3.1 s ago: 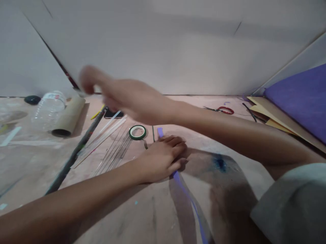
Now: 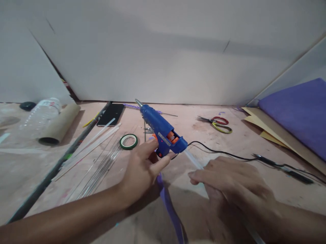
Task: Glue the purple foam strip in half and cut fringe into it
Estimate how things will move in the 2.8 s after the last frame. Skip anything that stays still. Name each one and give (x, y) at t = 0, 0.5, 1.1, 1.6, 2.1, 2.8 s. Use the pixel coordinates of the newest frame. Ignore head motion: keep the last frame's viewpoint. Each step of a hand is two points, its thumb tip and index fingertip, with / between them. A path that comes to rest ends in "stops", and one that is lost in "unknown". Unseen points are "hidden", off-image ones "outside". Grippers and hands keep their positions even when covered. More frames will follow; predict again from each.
purple foam strip: (164, 191) (164, 191) (164, 191) (166, 196) (182, 179) (188, 175)
blue hot glue gun: (161, 129) (166, 134) (170, 137) (232, 126) (225, 138) hidden
long translucent glue stick: (199, 166) (232, 204) (221, 208) (324, 210) (280, 160) hidden
green floral wire stem: (145, 130) (145, 130) (145, 130) (145, 130) (153, 125) (148, 125)
left hand: (173, 153)/(164, 161) (175, 156)/(166, 166) (175, 160)/(173, 162) (161, 166)/(162, 151) (182, 168)/(184, 153) (183, 163)/(186, 141)
right hand: (211, 184)/(191, 188) (204, 175)/(186, 187) (196, 186)/(188, 174) (214, 138)/(209, 132) (208, 142)/(211, 141) unknown

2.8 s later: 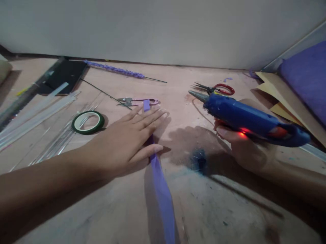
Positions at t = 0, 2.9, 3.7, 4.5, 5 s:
purple foam strip: (158, 173) (194, 151) (189, 153) (192, 155) (190, 172)
blue hot glue gun: hidden (205, 107) (205, 98) stops
long translucent glue stick: hidden (283, 179) (230, 142) (228, 140) (227, 139)
left hand: (161, 148)/(170, 118) (166, 123)/(173, 127) (169, 123)/(178, 110) (173, 132)/(176, 122) (191, 153)/(177, 117)

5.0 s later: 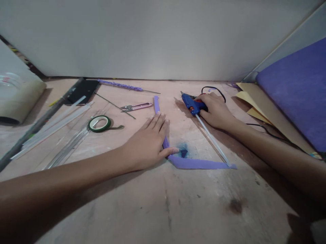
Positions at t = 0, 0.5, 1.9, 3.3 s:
purple foam strip: (173, 159) (141, 172) (130, 163) (136, 159)
long translucent glue stick: (212, 139) (218, 148) (214, 145) (214, 145)
left hand: (178, 148)/(168, 121) (154, 163)/(158, 122) (137, 175)/(140, 165) (148, 161)/(134, 182)
right hand: (200, 110)/(192, 103) (192, 116)/(185, 111) (140, 153)/(150, 152) (149, 152)/(156, 153)

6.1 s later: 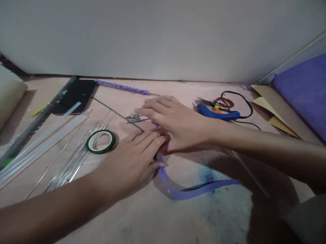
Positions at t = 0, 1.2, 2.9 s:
purple foam strip: (164, 180) (169, 181) (164, 163)
blue hot glue gun: (215, 113) (215, 113) (223, 172)
long translucent glue stick: (246, 166) (246, 166) (282, 190)
left hand: (165, 158)/(166, 143) (179, 177)/(174, 136) (161, 156)/(168, 131)
right hand: (157, 147)/(135, 116) outside (214, 175)/(202, 163)

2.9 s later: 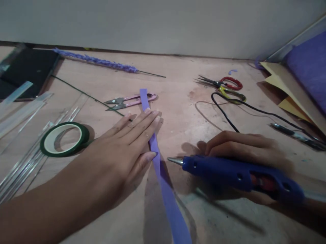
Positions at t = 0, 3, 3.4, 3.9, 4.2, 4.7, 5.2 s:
blue hot glue gun: (239, 176) (222, 173) (223, 174) (225, 176) (227, 177) (228, 180) (229, 182)
long translucent glue stick: (315, 195) (302, 191) (305, 192) (308, 193) (309, 194) (310, 197) (310, 197)
left hand: (154, 154)/(162, 121) (154, 156)/(168, 119) (156, 159)/(169, 122) (155, 160)/(169, 123) (156, 158)/(169, 123) (157, 158)/(167, 120) (157, 158)/(164, 119)
right hand: (227, 181)/(207, 162) (215, 182)/(211, 166) (221, 191)/(214, 166) (209, 182)/(215, 169) (225, 190)/(214, 170) (215, 189)/(216, 172) (236, 207)/(215, 173)

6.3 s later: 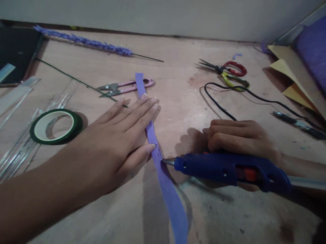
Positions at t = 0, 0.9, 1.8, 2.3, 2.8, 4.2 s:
purple foam strip: (156, 156) (156, 156) (156, 157) (157, 159) (169, 175) (190, 204)
blue hot glue gun: (229, 171) (235, 177) (242, 187) (268, 231) (298, 109) (314, 142)
long translucent glue stick: (308, 183) (309, 190) (314, 199) hidden hidden hidden
left hand: (152, 147)/(162, 107) (153, 147)/(163, 107) (156, 147)/(162, 109) (153, 144)/(161, 107) (155, 141)/(158, 107) (143, 194)/(144, 191)
right hand: (217, 160)/(219, 161) (212, 160)/(221, 166) (213, 161)/(226, 174) (235, 186)/(241, 196) (282, 107)/(274, 96) (250, 234)/outside

